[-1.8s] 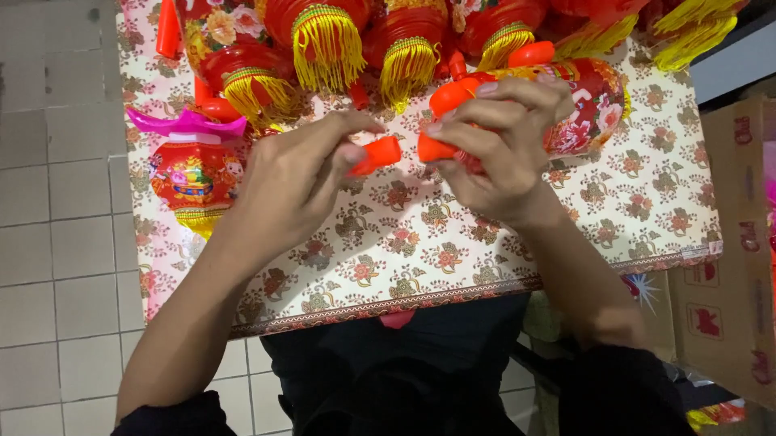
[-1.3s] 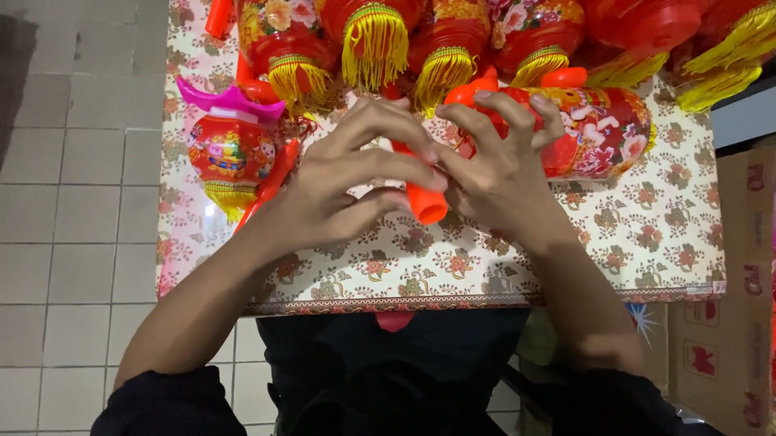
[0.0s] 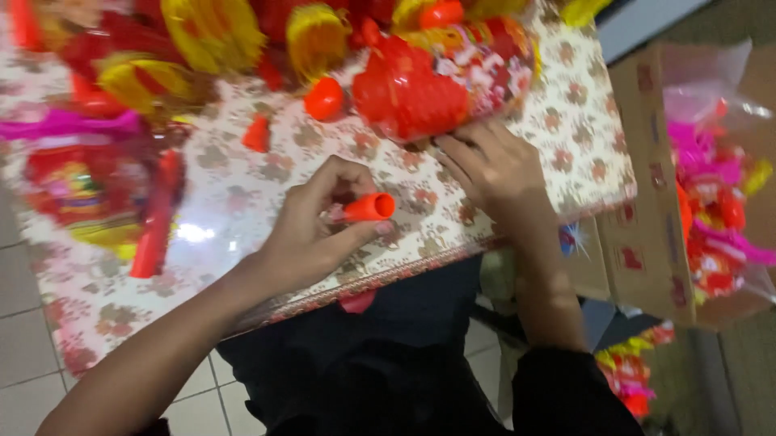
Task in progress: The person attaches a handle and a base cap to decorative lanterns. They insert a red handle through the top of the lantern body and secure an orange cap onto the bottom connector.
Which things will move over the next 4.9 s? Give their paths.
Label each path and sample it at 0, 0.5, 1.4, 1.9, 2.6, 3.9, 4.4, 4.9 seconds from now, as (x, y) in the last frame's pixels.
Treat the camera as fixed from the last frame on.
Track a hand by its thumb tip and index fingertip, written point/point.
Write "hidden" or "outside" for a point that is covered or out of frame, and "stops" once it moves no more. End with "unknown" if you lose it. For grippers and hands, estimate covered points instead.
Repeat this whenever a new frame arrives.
orange handle tube: (367, 208) (331, 184) (305, 176) (326, 188) (313, 187) (339, 194) (331, 201) (82, 160)
blue and white battery: (437, 154) (429, 163) (366, 164) (358, 172) hidden hidden hidden hidden
blue and white battery: hidden hidden hidden hidden (359, 183) (385, 188) (346, 194) hidden
left hand: (389, 225)/(368, 195) (334, 191)/(357, 161) (335, 175)/(339, 145) (350, 202)/(350, 161) (334, 194)/(342, 177) (360, 202)/(359, 167) (348, 213)/(355, 170) (89, 160)/(147, 152)
right hand: (437, 152)/(442, 144) (434, 177)/(433, 150) (386, 171)/(387, 146) (359, 187)/(364, 144) (364, 200)/(359, 181) (397, 213)/(420, 195) (369, 234)/(364, 209) (301, 194)/(302, 181)

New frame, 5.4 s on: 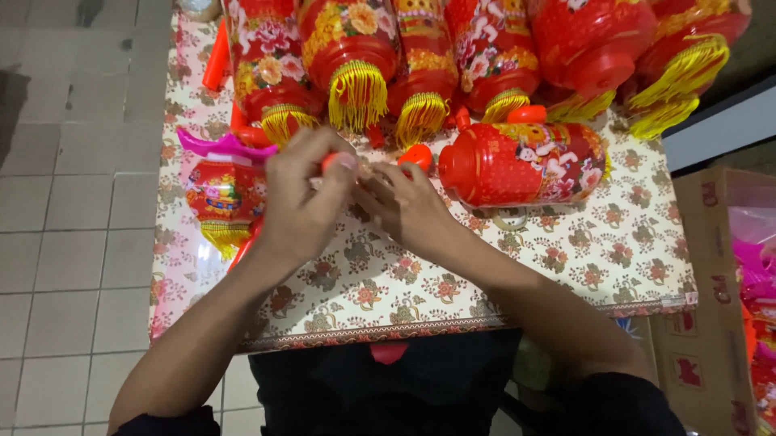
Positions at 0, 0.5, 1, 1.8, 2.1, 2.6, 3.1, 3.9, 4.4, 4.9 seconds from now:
orange handle tube: (330, 163) (373, 177) (382, 177) (381, 186) (388, 190) (379, 188) (391, 193) (387, 189) (401, 187) (393, 193)
orange handle cap with cord: (392, 175) (422, 172) (402, 189) (417, 184) (406, 192) (422, 192) (415, 195) (434, 191) (441, 181) (432, 189)
left hand: (345, 165)/(352, 173) (392, 174)/(371, 203) (388, 181)/(388, 180) (395, 207)/(388, 186) (386, 200)/(382, 211) (397, 196)/(400, 185) (396, 179)/(373, 213) (390, 199)/(398, 171) (399, 193)/(401, 176) (380, 184)/(392, 203)
right hand: (375, 205)/(350, 185) (419, 183)/(424, 149) (403, 194)/(402, 180) (415, 195)/(411, 174) (397, 201)/(395, 189) (412, 204)/(412, 182) (407, 199)/(404, 185) (427, 193)/(436, 182) (428, 194)/(442, 161) (421, 200)/(423, 173)

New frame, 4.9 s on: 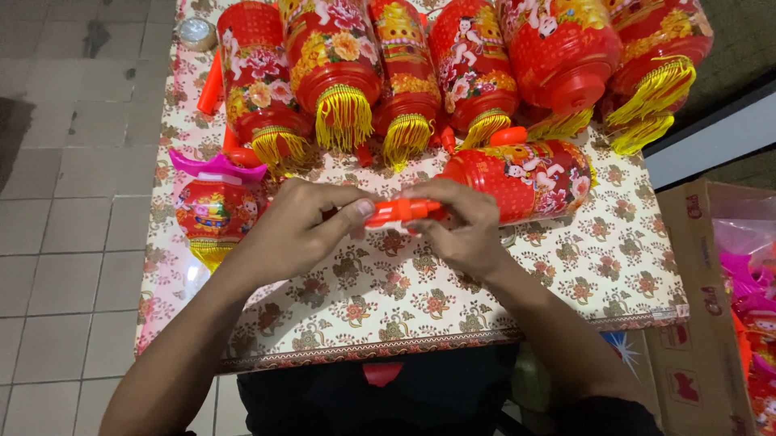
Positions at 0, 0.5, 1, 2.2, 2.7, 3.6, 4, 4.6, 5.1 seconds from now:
orange handle tube: (382, 213) (364, 221) (372, 225) (385, 220) (381, 217) (386, 232) (361, 218) stops
orange handle cap with cord: (420, 208) (419, 221) (407, 224) (403, 220) (410, 218) (407, 231) (415, 218) (399, 221) (416, 220)
left hand: (369, 205)/(381, 222) (380, 233)/(388, 209) (369, 208)/(376, 216) (374, 210)/(363, 239) (377, 209)/(369, 224) (377, 235)/(386, 223) (363, 197)/(370, 209) (369, 203)/(369, 223) (387, 230)/(371, 188)
right hand: (410, 219)/(411, 193) (409, 233)/(416, 219) (396, 236)/(401, 213) (397, 231)/(402, 218) (403, 231)/(408, 210) (404, 237)/(410, 229) (408, 231)/(416, 222) (393, 237)/(395, 222) (411, 231)/(412, 210)

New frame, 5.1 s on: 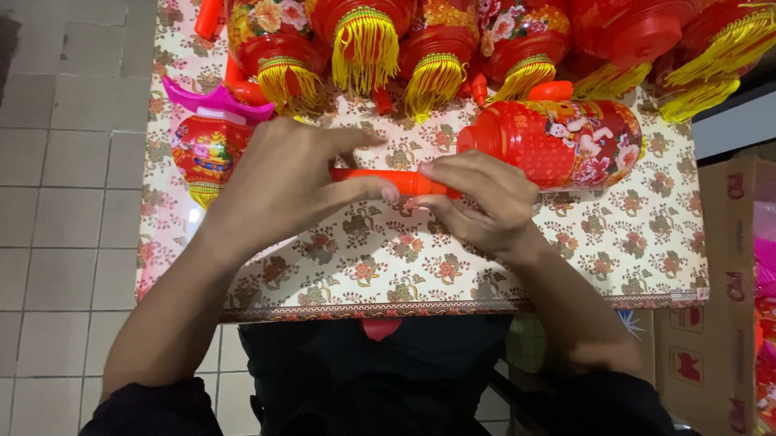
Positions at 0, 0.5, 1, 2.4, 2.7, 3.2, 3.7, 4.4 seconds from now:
orange handle tube: (369, 180) (390, 170) (400, 172) (408, 161) (406, 158) (401, 139) (378, 126) (381, 139)
orange handle cap with cord: (432, 184) (452, 177) (448, 174) (455, 167) (449, 165) (453, 142) (420, 100) (396, 65)
red cylindrical lantern: (553, 144) (553, 144) (553, 144) (553, 144) (553, 144) (553, 144) (539, 137) (512, 150)
left hand: (399, 195)/(383, 143) (417, 192)/(389, 154) (408, 162)/(398, 156) (423, 181)/(391, 151) (405, 166)/(397, 144) (404, 142)/(389, 121) (392, 143)/(389, 105) (384, 141)/(413, 96)
right hand: (425, 196)/(429, 173) (438, 190)/(442, 161) (445, 188)/(443, 157) (445, 176)/(457, 161) (436, 175)/(450, 151) (449, 177)/(461, 106) (506, 200)/(525, 88) (617, 151)/(564, 85)

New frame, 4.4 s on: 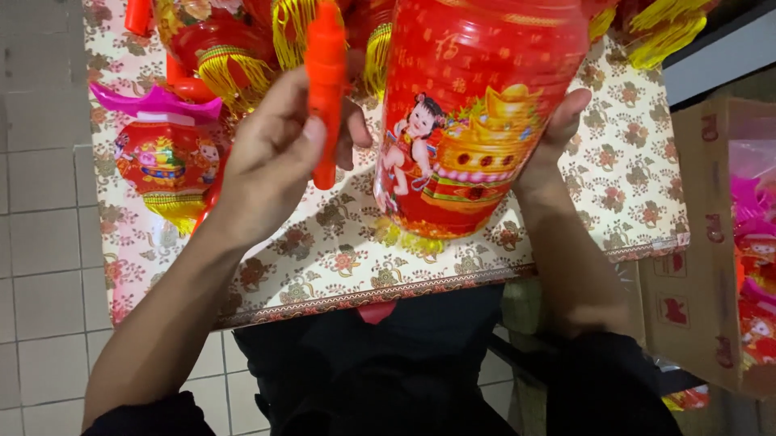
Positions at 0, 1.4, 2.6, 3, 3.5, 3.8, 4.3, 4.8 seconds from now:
orange handle tube: (324, 121) (328, 117) (267, 43) (286, 69) (329, 110) (353, 134) (392, 172) (386, 161)
orange handle cap with cord: (326, 34) (335, 32) (298, 12) (315, 59) (417, 162) (420, 158) (417, 168) (425, 159)
red cylindrical lantern: (473, 115) (491, 104) (464, 40) (419, 103) (477, 129) stops
left hand: (325, 122)/(354, 68) (321, 128)/(345, 57) (277, 61)/(259, 2) (291, 69)/(274, 36) (381, 169)/(383, 143) (385, 161)/(395, 149) (379, 182)/(383, 156) (368, 172)/(369, 150)
right hand: (581, 103)/(520, 36) (593, 99)/(541, 43) (445, 115)/outside (410, 174)/(415, 47) (394, 177)/(403, 129) (404, 185)/(411, 140) (399, 195)/(406, 148) (404, 187)/(416, 136)

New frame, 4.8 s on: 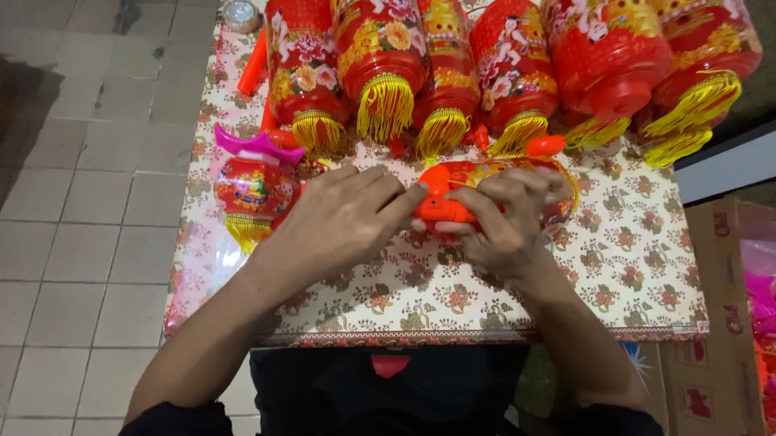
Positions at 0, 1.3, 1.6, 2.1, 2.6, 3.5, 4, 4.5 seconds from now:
orange handle tube: (427, 210) (425, 209) (425, 216) (420, 217) (419, 223) (383, 166) (361, 181) (401, 210)
orange handle cap with cord: (458, 212) (453, 211) (452, 217) (443, 219) (435, 228) (434, 211) (390, 183) (349, 157)
blue and white battery: hidden hidden hidden hidden hidden (395, 158) (374, 149) (400, 171)
left hand: (410, 217)/(414, 199) (418, 225)/(418, 198) (429, 246)/(423, 201) (428, 223)/(420, 208) (415, 215)/(415, 223) (377, 161)/(409, 156) (367, 147)/(387, 146) (424, 213)/(437, 205)
right hand: (439, 232)/(452, 194) (441, 228)/(451, 192) (433, 235)/(443, 196) (435, 234)/(438, 200) (426, 238)/(429, 215) (422, 216)/(426, 194) (413, 210)/(423, 188) (424, 226)/(424, 205)

